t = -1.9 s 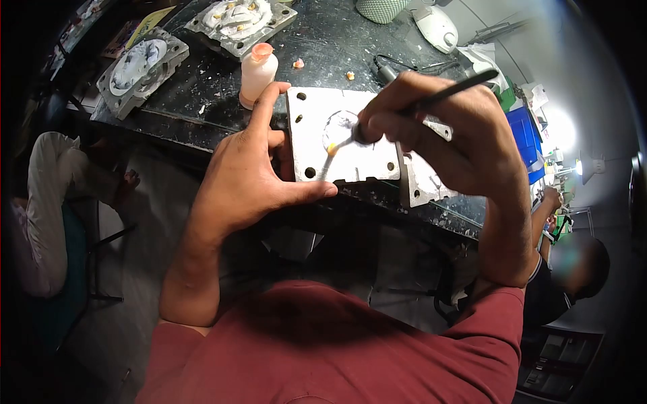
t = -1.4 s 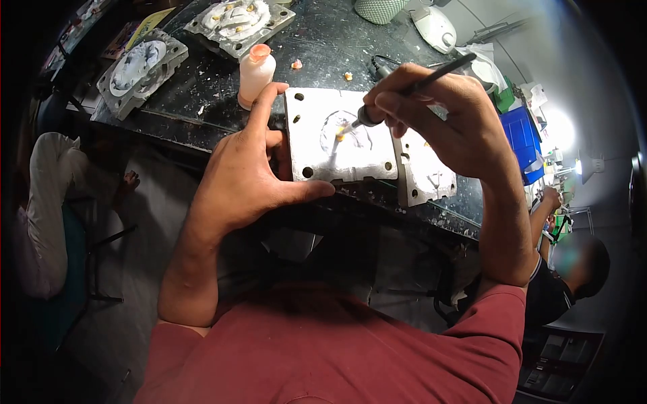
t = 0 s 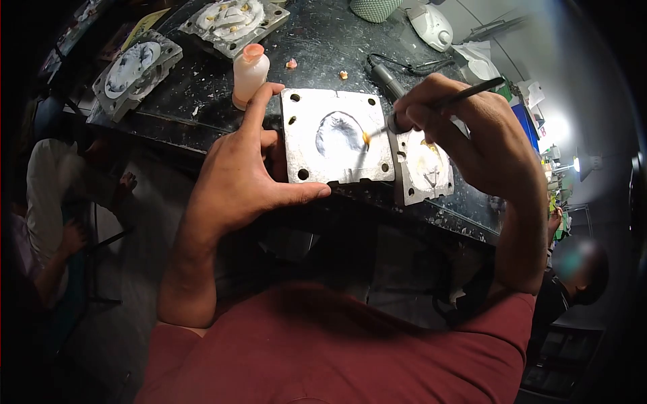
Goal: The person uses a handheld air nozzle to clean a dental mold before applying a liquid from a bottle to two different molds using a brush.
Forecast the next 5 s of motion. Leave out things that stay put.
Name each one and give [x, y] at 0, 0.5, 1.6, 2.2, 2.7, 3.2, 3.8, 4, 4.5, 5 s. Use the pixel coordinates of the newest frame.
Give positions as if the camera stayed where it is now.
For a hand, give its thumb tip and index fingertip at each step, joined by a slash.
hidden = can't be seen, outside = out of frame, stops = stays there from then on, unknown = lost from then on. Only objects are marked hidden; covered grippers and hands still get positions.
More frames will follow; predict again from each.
metal dental flask half with white plaster gum cast: [338, 136] [340, 137] [340, 152] [337, 153] [336, 153] [333, 152] [322, 149] [331, 154] [350, 165] [349, 169]
black-handled brush with orange tip: [427, 110] [449, 135] [440, 119] [450, 148] [403, 109] [425, 117] [451, 134] [453, 149] [471, 197] [475, 206]
left hand: [321, 190]/[277, 92] [323, 193]/[279, 88] [285, 126]/[265, 154] [287, 129]/[265, 153] [288, 129]/[264, 153] [288, 129]/[264, 152] [291, 158]/[270, 169] [306, 176]/[278, 177] [321, 206]/[291, 186] [324, 213]/[293, 194]
right hand: [416, 120]/[409, 115] [444, 119]/[429, 116] [428, 116]/[426, 124] [437, 151]/[423, 147] [402, 103]/[400, 104] [432, 100]/[412, 111] [461, 122]/[436, 118] [458, 138]/[436, 135] [463, 199]/[462, 177] [463, 206]/[465, 181]

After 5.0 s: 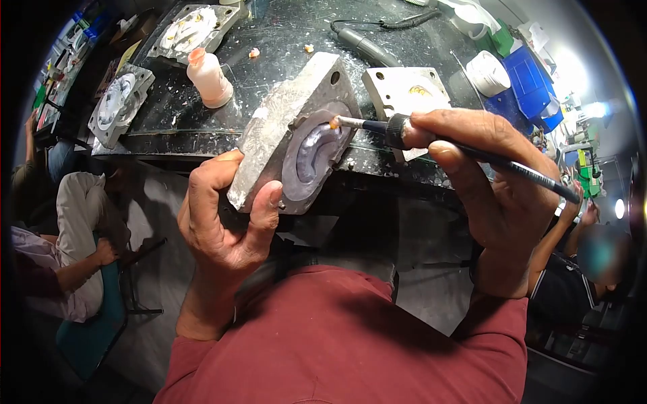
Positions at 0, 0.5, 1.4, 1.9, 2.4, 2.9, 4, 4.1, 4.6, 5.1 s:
metal dental flask half with white plaster gum cast: [298, 136] [310, 138] [305, 128] [302, 124] [306, 118] [296, 109] [288, 115] [289, 115] [287, 112] [280, 113]
black-handled brush with orange tip: [448, 146] [453, 192] [422, 169] [375, 185] [401, 190] [373, 183] [373, 176] [388, 173] [414, 167] [355, 188]
left hand: [279, 187]/[243, 174] [310, 195]/[268, 183] [285, 158]/[258, 146] [274, 111]/[252, 128] [260, 96]/[247, 115] [254, 82]/[245, 111] [228, 108]/[229, 122] [230, 111]/[229, 124] [270, 104]/[237, 128] [264, 88]/[234, 126]
right hand: [431, 149]/[425, 115] [413, 189]/[421, 149] [420, 183]/[411, 142] [376, 202]/[364, 182] [392, 194]/[377, 178] [369, 184]/[353, 160] [361, 170]/[343, 149] [363, 175]/[352, 151] [365, 167]/[362, 135] [360, 207]/[346, 185]

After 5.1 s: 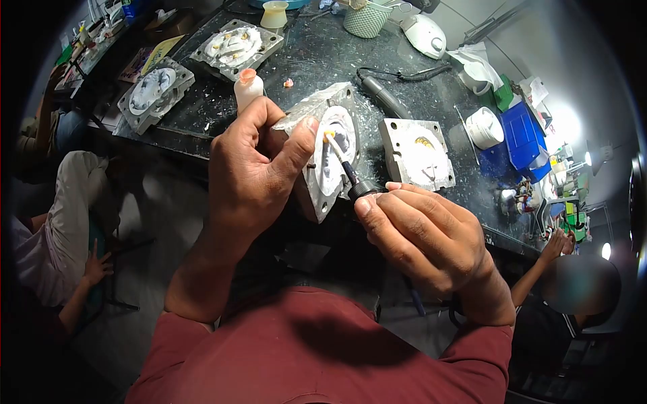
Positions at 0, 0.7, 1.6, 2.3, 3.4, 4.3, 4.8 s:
metal dental flask half with white plaster gum cast: [323, 146] [324, 146] [326, 145] [328, 149] [335, 146] [329, 150] [338, 156]
black-handled brush with orange tip: [374, 212] [390, 209] [428, 127] [433, 175] [420, 211] [429, 179] [433, 202]
left hand: [316, 124]/[282, 147] [310, 129]/[277, 147] [310, 157]/[280, 158] [312, 174]/[285, 170] [323, 179]/[294, 176] [311, 179]/[284, 175] [316, 185]/[292, 179]
right hand: [374, 227]/[370, 208] [383, 217]/[375, 192] [446, 128]/[422, 118] [422, 176]/[415, 156] [408, 215]/[405, 192] [415, 180]/[414, 170] [418, 197]/[419, 184]

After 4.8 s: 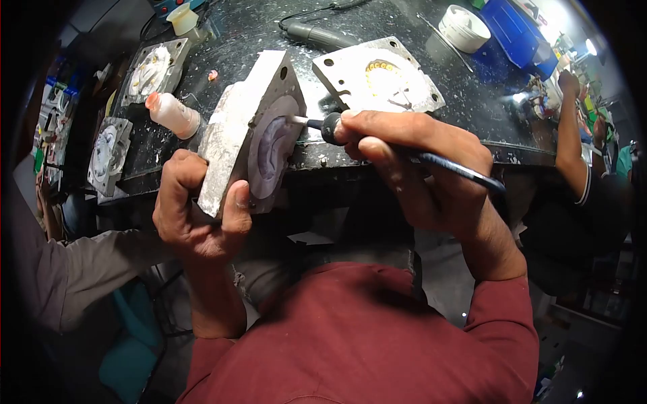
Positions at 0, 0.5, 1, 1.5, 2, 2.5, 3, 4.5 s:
metal dental flask half with white plaster gum cast: [253, 135] [263, 136] [263, 138] [262, 136] [260, 129] [248, 140] [243, 140] [236, 149]
black-handled brush with orange tip: [389, 145] [393, 163] [388, 175] [372, 206] [347, 215] [340, 203] [332, 247] [308, 202]
left hand: [240, 179]/[210, 187] [250, 188]/[216, 185] [253, 190]/[216, 184] [250, 189]/[215, 180] [230, 160]/[205, 173] [199, 112]/[191, 145] [187, 110]/[184, 143] [168, 136]/[183, 153]
right hand: [363, 146]/[356, 127] [375, 158]/[367, 135] [367, 180]/[365, 156] [356, 201]/[362, 175] [342, 211]/[340, 202] [338, 215]/[333, 206] [330, 239]/[327, 240] [300, 198]/[280, 182]

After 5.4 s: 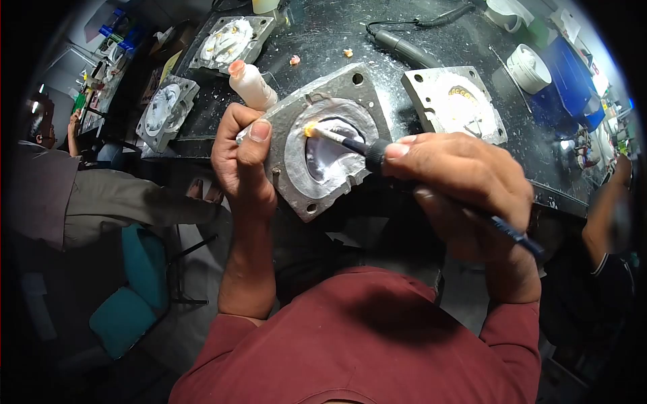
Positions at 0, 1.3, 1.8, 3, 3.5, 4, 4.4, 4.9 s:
metal dental flask half with white plaster gum cast: [321, 139] [315, 139] [318, 139] [350, 133] [356, 128] [366, 123] stops
black-handled brush with orange tip: [417, 178] [424, 158] [446, 161] [524, 90] [511, 103] [531, 129] [520, 97] [413, 70]
small white plastic bottle with orange rim: [252, 86] [252, 86] [252, 86] [252, 86] [252, 86] [252, 86] [252, 86] [260, 107]
left hand: [258, 122]/[265, 133] [244, 111]/[262, 129] [246, 116]/[263, 133] [281, 87]/[298, 106] [287, 82]/[303, 100] [311, 76]/[307, 95] [267, 91]/[214, 80] [282, 109]/[253, 89]
right hand: [433, 180]/[421, 147] [418, 154]/[412, 143] [431, 160]/[416, 148] [550, 97]/[524, 79] [534, 113]/[513, 90] [558, 133]/[525, 111] [575, 130]/[542, 83] [428, 77]/[399, 68]

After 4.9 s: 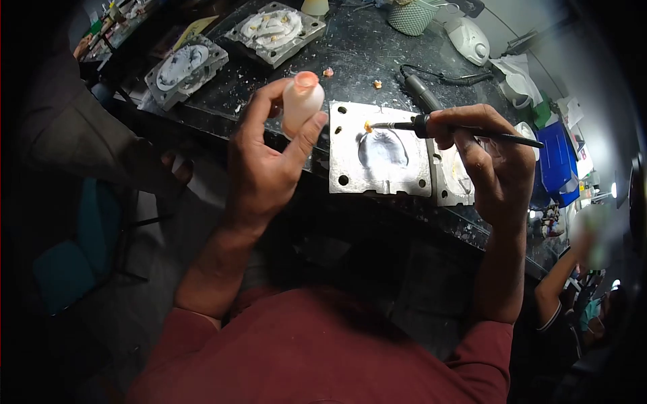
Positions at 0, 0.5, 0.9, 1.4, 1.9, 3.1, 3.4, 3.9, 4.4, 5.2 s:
black-handled brush with orange tip: [452, 129] [437, 119] [405, 132] [427, 132] [497, 173] [489, 182] [490, 174] [496, 152] [468, 126] [467, 173]
small white plastic bottle with orange rim: [301, 105] [319, 113] [305, 95] stops
left hand: [322, 116]/[300, 86] [330, 129]/[305, 91] [308, 112]/[295, 78] [350, 178]/[332, 188] [356, 199]/[333, 196] [375, 193]/[350, 194] [377, 198]/[343, 196] [358, 195]/[332, 197] stops
right hand: [461, 138]/[442, 123] [463, 120]/[453, 105] [409, 139]/[411, 120] [434, 138]/[413, 116] [514, 171]/[499, 150] [470, 188]/[452, 162] [489, 195]/[468, 161] [495, 163]/[470, 139] [472, 144]/[437, 136] [488, 184]/[439, 167]

